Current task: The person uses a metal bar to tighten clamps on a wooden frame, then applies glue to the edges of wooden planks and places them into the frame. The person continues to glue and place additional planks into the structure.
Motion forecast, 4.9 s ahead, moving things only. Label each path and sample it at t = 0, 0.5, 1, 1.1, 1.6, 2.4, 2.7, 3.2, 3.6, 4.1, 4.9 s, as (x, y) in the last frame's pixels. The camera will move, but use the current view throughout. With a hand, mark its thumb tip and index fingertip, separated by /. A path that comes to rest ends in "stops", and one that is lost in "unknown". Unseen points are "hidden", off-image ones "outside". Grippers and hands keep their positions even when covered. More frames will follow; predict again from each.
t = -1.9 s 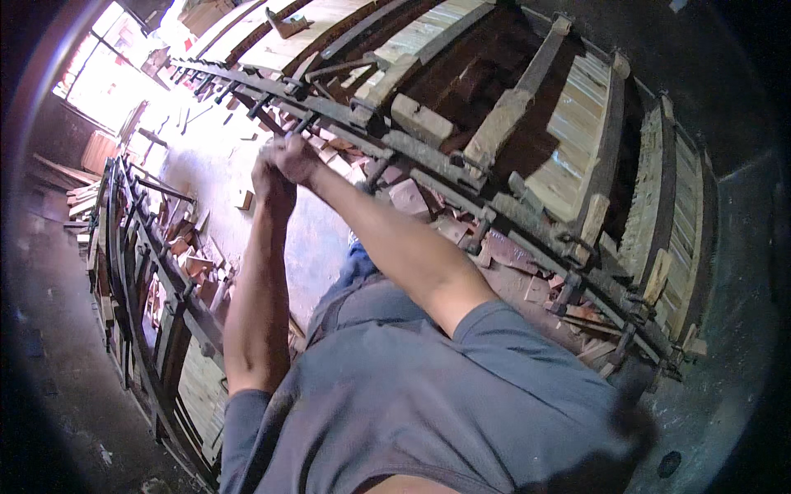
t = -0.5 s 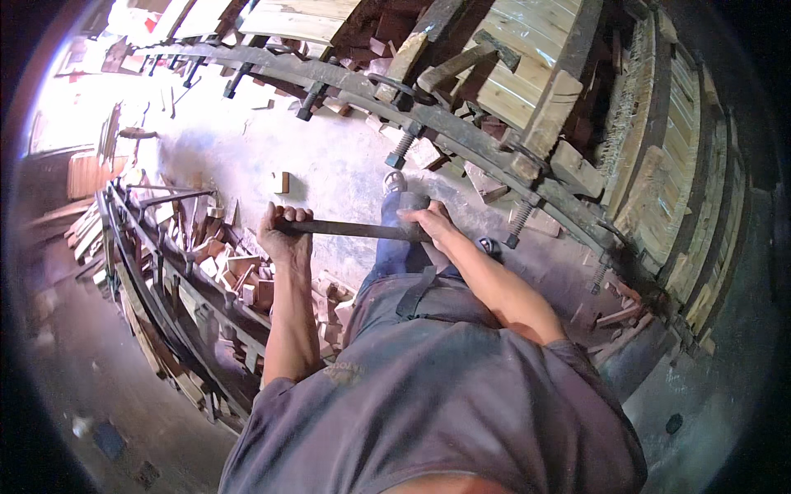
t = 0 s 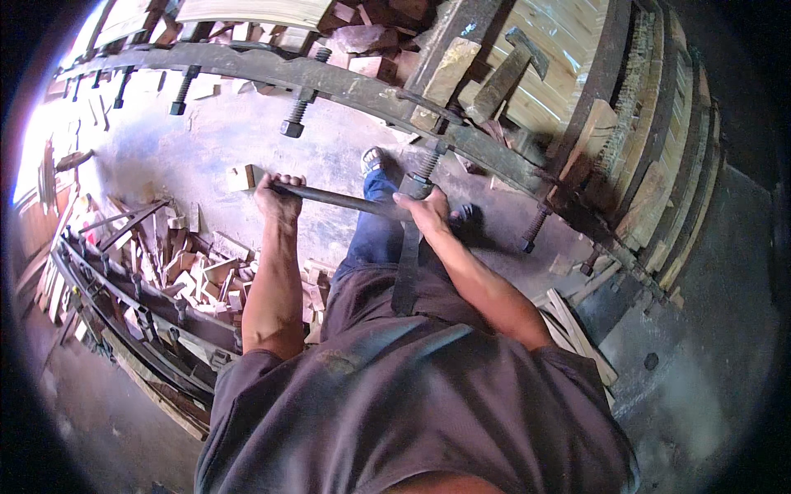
metal bar wrench with socket: (352, 203) (348, 200) (356, 197) (357, 197) (362, 212) (444, 257) (465, 262) (458, 253) (477, 272) (476, 265) (480, 262)
left hand: (267, 172)/(276, 176) (263, 163)/(271, 174) (246, 166)/(260, 174) (247, 168)/(263, 179) (267, 182)/(277, 202) (383, 209)/(384, 224) (392, 214)/(395, 228) (376, 206)/(390, 215) (418, 244)/(419, 262) (414, 234)/(424, 245) (424, 240)/(436, 251)
right hand: (400, 197)/(414, 192) (331, 203)/(330, 185) (322, 201)/(315, 186) (324, 202)/(315, 186) (361, 221)/(352, 203) (449, 270)/(449, 256) (472, 272)/(471, 260) (470, 263)/(466, 254) (475, 276)/(470, 257) (475, 273)/(473, 262) (464, 266)/(454, 256)

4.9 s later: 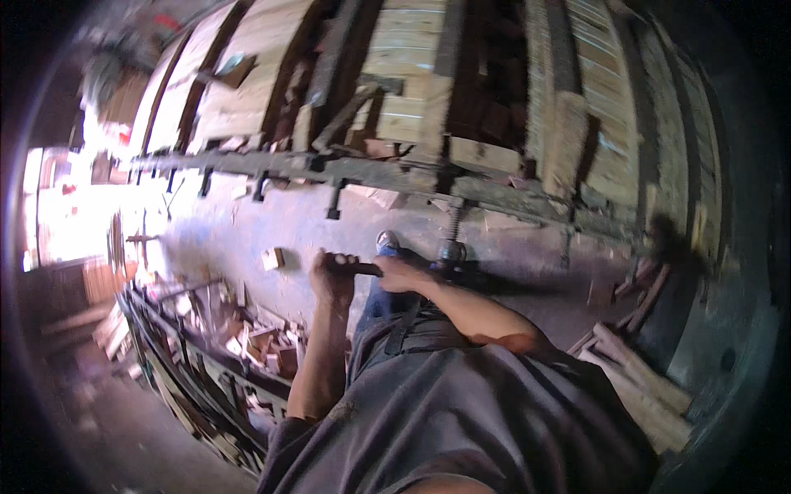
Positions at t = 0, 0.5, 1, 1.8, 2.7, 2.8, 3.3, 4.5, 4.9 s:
metal bar wrench with socket: (395, 272) (400, 271) (414, 272) hidden hidden hidden hidden hidden hidden
left hand: (321, 250)/(330, 257) (286, 261)/(293, 258) (231, 284)/(236, 282) (220, 309)/(222, 307) (171, 229)/(174, 229) (168, 220)/(171, 220) (179, 149)/(182, 148) (252, 21)/(253, 21) (255, 17)/(254, 22)
right hand: (385, 279)/(378, 273) (386, 271)/(389, 265) (403, 275)/(403, 268) (360, 100)/(370, 89) (287, 144)/(298, 136) (290, 141)/(300, 132) (294, 121)/(299, 119) outside/(337, 1) outside/(326, 0)

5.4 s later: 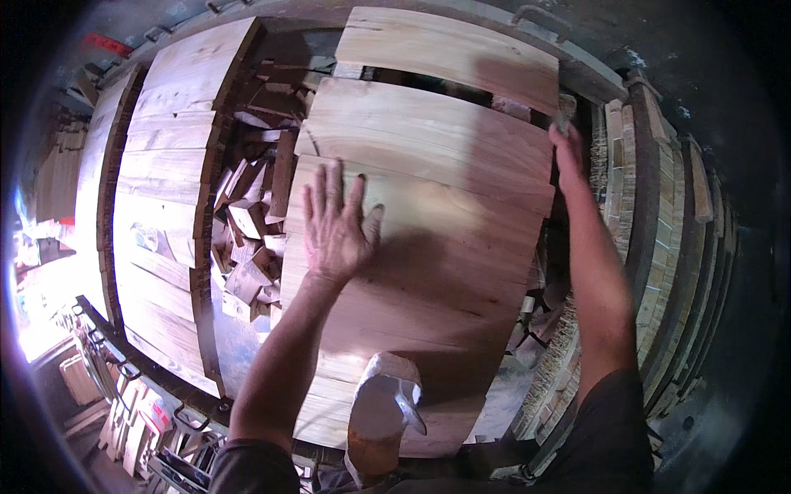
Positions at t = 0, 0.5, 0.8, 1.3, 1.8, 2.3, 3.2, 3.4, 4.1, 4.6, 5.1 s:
light wooden plank: (439, 121) (439, 121) (439, 121) (416, 105) (395, 116) (428, 244) stops
glue brush: (410, 411) (410, 411) (410, 411) (410, 411) (410, 411) (410, 411) (403, 413) (400, 424) (432, 411) (470, 389) (345, 264)
right hand: (550, 124)/(550, 125) (536, 94)/(544, 101) (522, 102)/(548, 96) (476, 104)/(489, 85) (465, 137)/(484, 107) (467, 250)/(471, 224) (408, 408)/(403, 394) (409, 422)/(402, 414) (463, 399)/(466, 403) (522, 381)/(514, 394) (383, 255)/(383, 257)

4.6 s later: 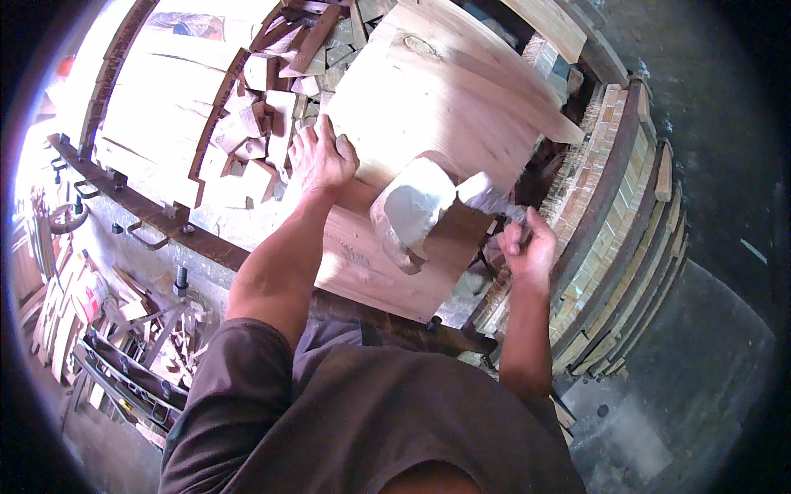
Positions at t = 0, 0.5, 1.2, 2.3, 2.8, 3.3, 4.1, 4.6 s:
glue brush: (492, 201) (457, 47) (548, 107) (535, 94) (429, 26) (469, 43) (506, 71) (432, 52)
right hand: (534, 206)/(525, 219) (486, 52)/(479, 58) (574, 116)/(572, 116) (549, 108)/(550, 96) (446, 38)/(448, 24) (478, 54)/(479, 38) (522, 92)/(525, 75) (435, 60)/(439, 45)

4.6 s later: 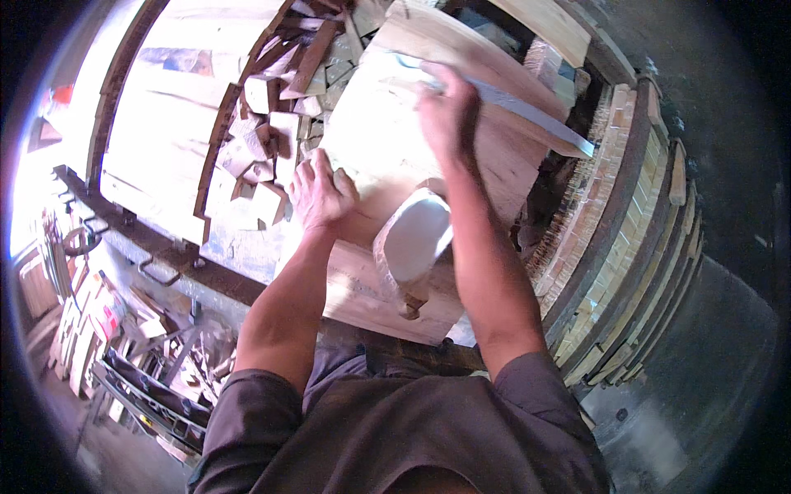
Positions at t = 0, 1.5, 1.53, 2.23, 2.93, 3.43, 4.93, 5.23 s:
light wooden plank: (494, 96) (494, 96) (494, 96) (494, 96) (498, 103) (505, 59) (518, 33) (518, 33)
glue brush: (420, 74) (595, 153) (583, 145) (452, 177) (458, 240) stops
left hand: (341, 175)/(318, 153) (334, 176)/(312, 153) (335, 175)/(313, 152) (338, 177)/(315, 152) (373, 100)/(343, 70) (410, 29)/(394, 7) outside outside
right hand: (424, 83)/(427, 66) (608, 172)/(612, 160) (599, 164)/(602, 151) (477, 190)/(475, 192) (478, 238)/(492, 204) (569, 107)/(573, 105) (549, 87)/(581, 88) (554, 88)/(576, 93)

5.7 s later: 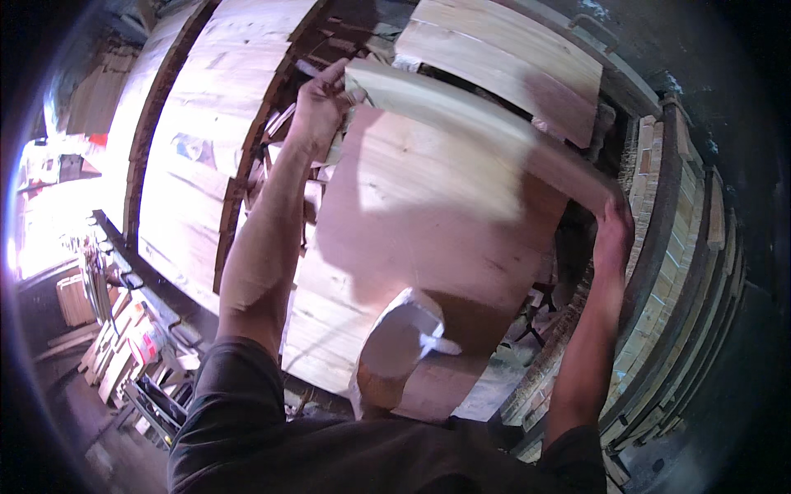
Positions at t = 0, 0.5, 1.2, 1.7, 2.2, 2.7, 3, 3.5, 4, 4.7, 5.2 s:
light wooden plank: (488, 127) (448, 241) (445, 245) (446, 241) (434, 248) (244, 343) (207, 412) (206, 427) (264, 380) (366, 254) (436, 240)
left hand: (363, 92)/(354, 62) (325, 211)/(331, 187) (324, 221)/(325, 197) (325, 220)/(327, 196) (271, 209)/(282, 181) (136, 330)/(140, 300) (133, 376)/(126, 352) (136, 397)/(133, 383) (150, 352)/(173, 332) (220, 248)/(249, 247) (314, 209)/(319, 199)
right hand: (612, 202)/(612, 189) (562, 299)/(571, 273) (557, 302)/(570, 269) (558, 301)/(569, 267) (631, 270)/(602, 273) (611, 322)/(573, 307) (462, 465)/(432, 400) (440, 468)/(421, 415) (550, 381)/(514, 351) (563, 248)/(543, 253) (557, 274)/(559, 265)

